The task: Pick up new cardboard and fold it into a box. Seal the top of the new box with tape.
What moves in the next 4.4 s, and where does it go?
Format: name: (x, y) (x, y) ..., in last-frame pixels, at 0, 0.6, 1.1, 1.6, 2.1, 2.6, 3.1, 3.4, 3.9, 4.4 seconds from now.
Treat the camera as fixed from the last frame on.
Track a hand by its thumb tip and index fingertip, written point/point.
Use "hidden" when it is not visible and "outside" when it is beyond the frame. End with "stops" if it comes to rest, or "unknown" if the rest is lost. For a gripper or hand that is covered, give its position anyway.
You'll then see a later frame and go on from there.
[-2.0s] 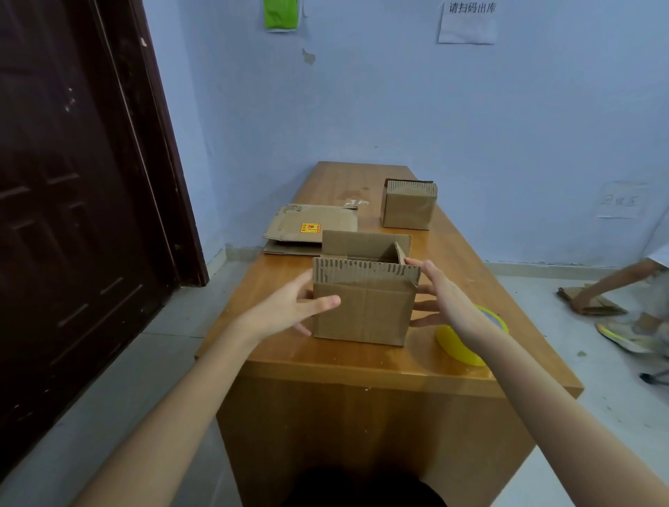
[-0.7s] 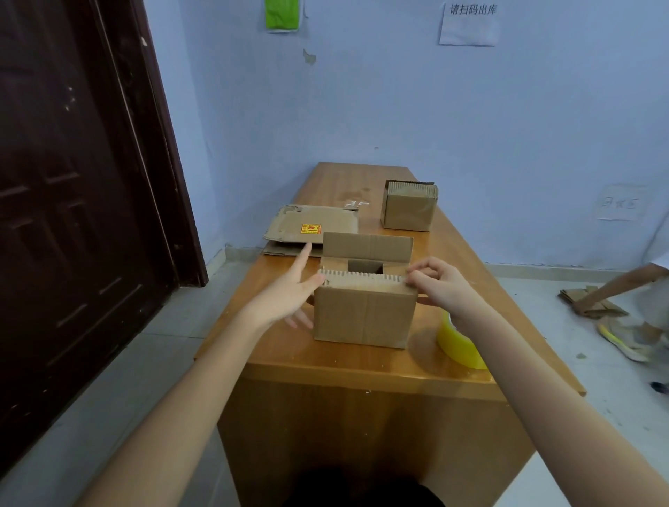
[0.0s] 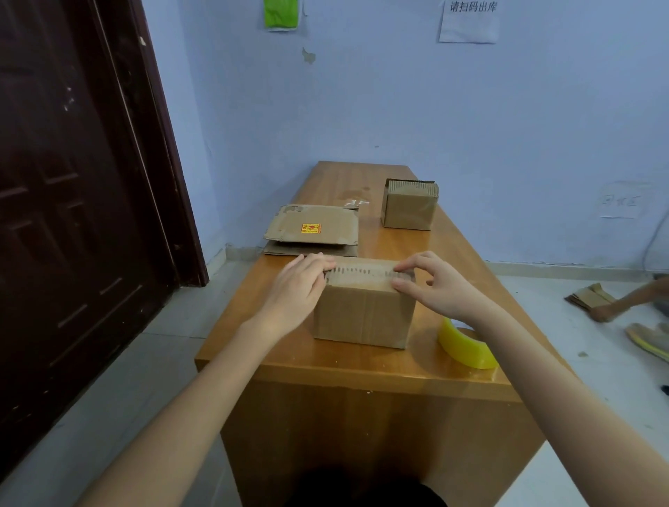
yellow tape roll: (469, 343) (469, 343) (473, 338) (432, 261) (356, 256) (354, 261) (357, 254) (350, 242) (351, 240) (345, 242)
left hand: (322, 269)/(335, 259) (348, 275)/(342, 272) (344, 270)/(342, 271) (344, 268)/(342, 273) (327, 267)/(328, 257) (319, 243)/(327, 241) (322, 235)/(330, 239) (317, 242)/(326, 248) (315, 254)/(318, 251) (299, 253)/(299, 263)
right hand: (391, 277)/(390, 269) (427, 269)/(410, 260) (442, 345)/(457, 290) (416, 282)/(425, 223) (344, 271)/(355, 227) (339, 277)/(357, 225) (343, 248)/(373, 218) (347, 271)/(362, 229) (370, 236)/(375, 246) (358, 240)/(366, 250)

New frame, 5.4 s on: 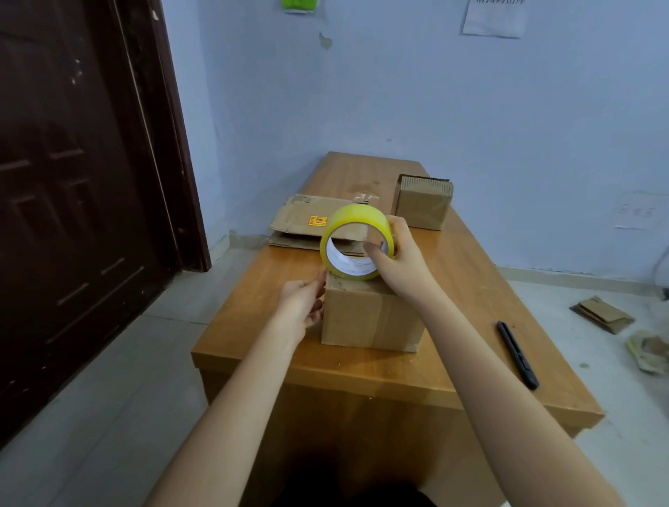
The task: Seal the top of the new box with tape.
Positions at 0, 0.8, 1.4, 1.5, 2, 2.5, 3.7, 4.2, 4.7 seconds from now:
yellow tape roll: (356, 243) (346, 240) (369, 243) (369, 242) (372, 242) (392, 245) (404, 245) (403, 245) (398, 244)
left hand: (325, 267)/(322, 287) (340, 265)/(330, 241) (336, 269)/(328, 248) (336, 267)/(328, 245) (339, 268)/(341, 251) (342, 265)/(339, 237) (365, 287)/(343, 280) (388, 272)/(361, 229) (390, 292)/(353, 273)
right hand: (368, 238)/(371, 221) (361, 228)/(368, 241) (391, 239)/(382, 227) (389, 245)/(380, 236) (387, 237)/(390, 256) (412, 237)/(405, 242) (422, 240)/(424, 228) (414, 250)/(413, 242) (404, 256)/(405, 252)

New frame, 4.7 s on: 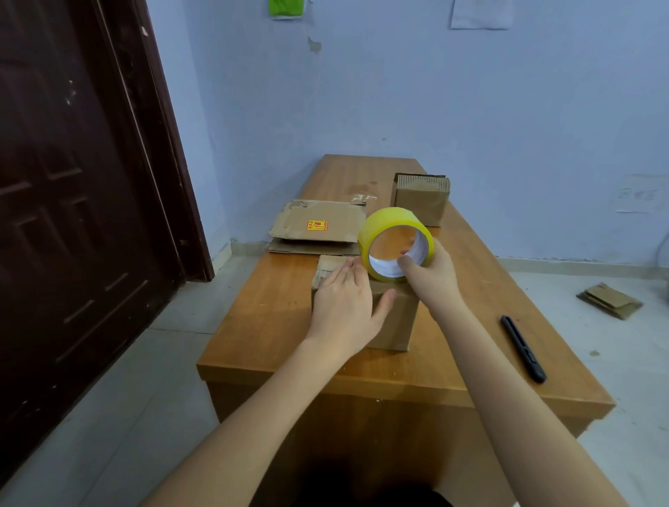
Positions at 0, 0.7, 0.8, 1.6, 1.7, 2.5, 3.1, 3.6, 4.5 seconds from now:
small brown cardboard box: (363, 305) (365, 305) (365, 305) (360, 307) (360, 306) (356, 304) (342, 302) stops
yellow tape roll: (396, 245) (427, 248) (427, 249) (428, 250) (415, 248) (448, 272) (435, 278) (433, 282) (440, 273)
left hand: (391, 293)/(354, 276) (395, 282)/(364, 238) (401, 281)/(371, 234) (403, 301)/(374, 262) (401, 304)/(370, 275) (405, 298)/(390, 253) (407, 302)/(397, 252) (400, 303)/(395, 254) (393, 327)/(386, 274)
right hand: (403, 256)/(404, 252) (418, 261)/(411, 260) (421, 260)/(411, 260) (424, 261)/(417, 256) (409, 259)/(409, 256) (429, 292)/(427, 284) (414, 296)/(408, 290) (427, 285)/(429, 274) (446, 240)/(460, 258)

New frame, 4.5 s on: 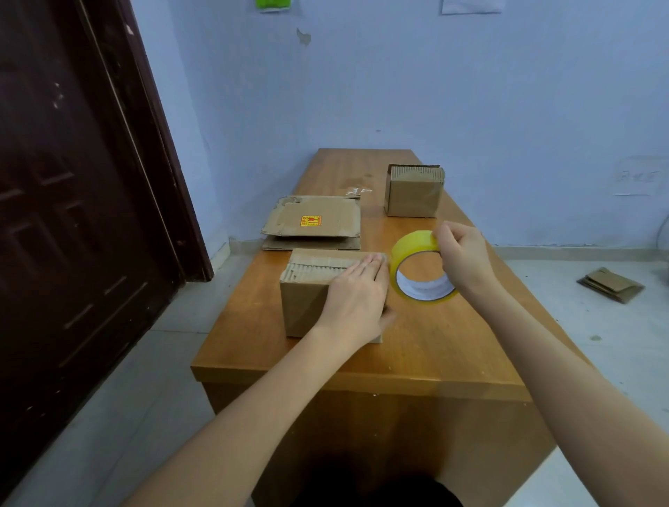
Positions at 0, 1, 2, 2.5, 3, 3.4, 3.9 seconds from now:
yellow tape roll: (424, 267) (461, 310) (445, 316) stops
left hand: (387, 321)/(379, 268) (394, 293)/(389, 239) (384, 303)/(375, 243) (384, 298)/(375, 245) (384, 302)/(387, 266) (389, 310)/(381, 264) (387, 309)/(372, 255)
right hand: (438, 232)/(452, 249) (444, 274)/(464, 290) (399, 261)/(389, 246) (392, 280)/(384, 255) (383, 290)/(390, 275) (390, 283)/(382, 266) (392, 282)/(386, 268)

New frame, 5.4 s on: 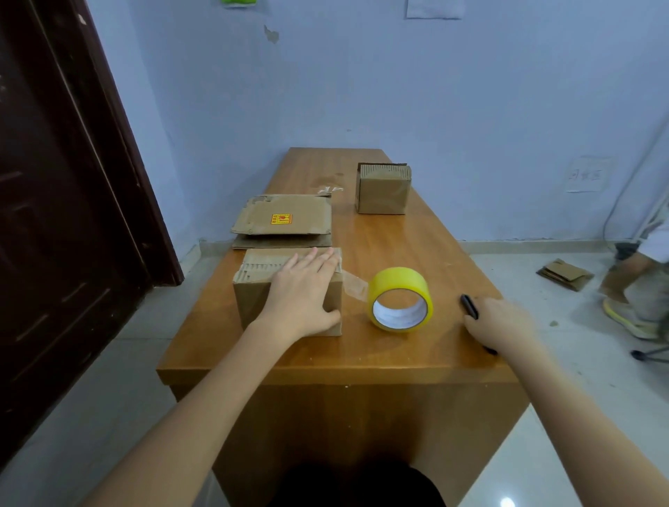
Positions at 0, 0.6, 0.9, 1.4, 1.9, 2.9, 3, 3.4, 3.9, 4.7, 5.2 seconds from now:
black utility knife: (478, 322) (443, 260) (382, 272) (368, 274) (368, 286) (417, 273) (436, 264) (465, 296) (455, 313) hidden hidden
left hand: (347, 301)/(342, 240) (345, 300)/(343, 240) (341, 296)/(341, 242) (341, 297)/(341, 241) (340, 297)/(339, 242) (340, 297)/(339, 242) (340, 297)/(339, 241) (340, 298)/(339, 242) (340, 297)/(339, 241) (343, 298)/(345, 243) (353, 303)/(344, 256)
right hand: (469, 310)/(480, 322) (439, 260)/(443, 258) (387, 269)/(372, 265) (375, 266)/(367, 276) (375, 278)/(370, 299) (433, 269)/(418, 265) (435, 270)/(433, 263) (464, 302)/(468, 300) (457, 319)/(470, 317) (344, 276)/(351, 284) (356, 278)/(363, 282)

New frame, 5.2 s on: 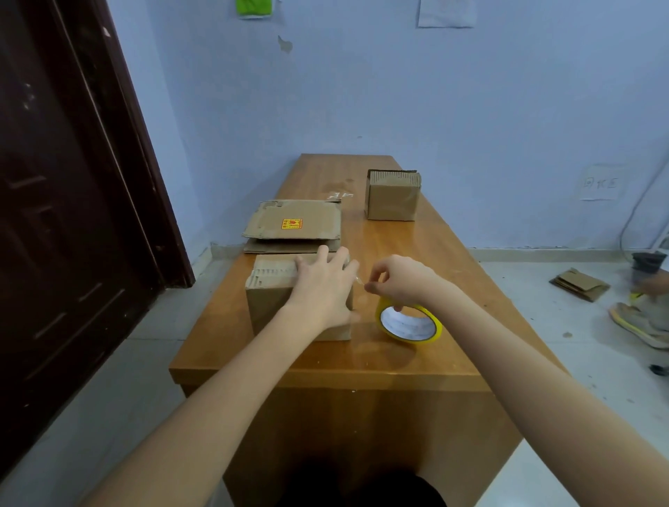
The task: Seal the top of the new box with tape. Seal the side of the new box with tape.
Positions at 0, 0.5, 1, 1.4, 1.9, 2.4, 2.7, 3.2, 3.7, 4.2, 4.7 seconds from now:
small brown cardboard box: (300, 297) (300, 297) (300, 296) (300, 296) (298, 299) (301, 299) (311, 300) (326, 300) (334, 293) stops
yellow tape roll: (409, 313) (422, 326) (436, 322) (431, 321) (431, 321) (431, 321) (431, 321) (431, 321) (431, 321) (430, 324) (464, 325)
left hand: (361, 308)/(352, 261) (363, 308)/(355, 255) (346, 307)/(344, 248) (345, 299)/(343, 246) (330, 300)/(331, 245) (281, 298)/(280, 261) (276, 310)/(281, 274) (328, 312)/(325, 291) (353, 304)/(343, 266) (365, 294)/(355, 250) (408, 310)/(422, 274)
right hand: (364, 283)/(371, 287) (388, 279)/(393, 284) (423, 328)/(402, 322) (409, 307)/(391, 268) (318, 270)/(322, 250) (325, 274)/(327, 251) (346, 264)/(348, 247) (331, 277)/(326, 280) (391, 290)/(407, 258) (407, 336)/(425, 285) (456, 365)/(435, 272)

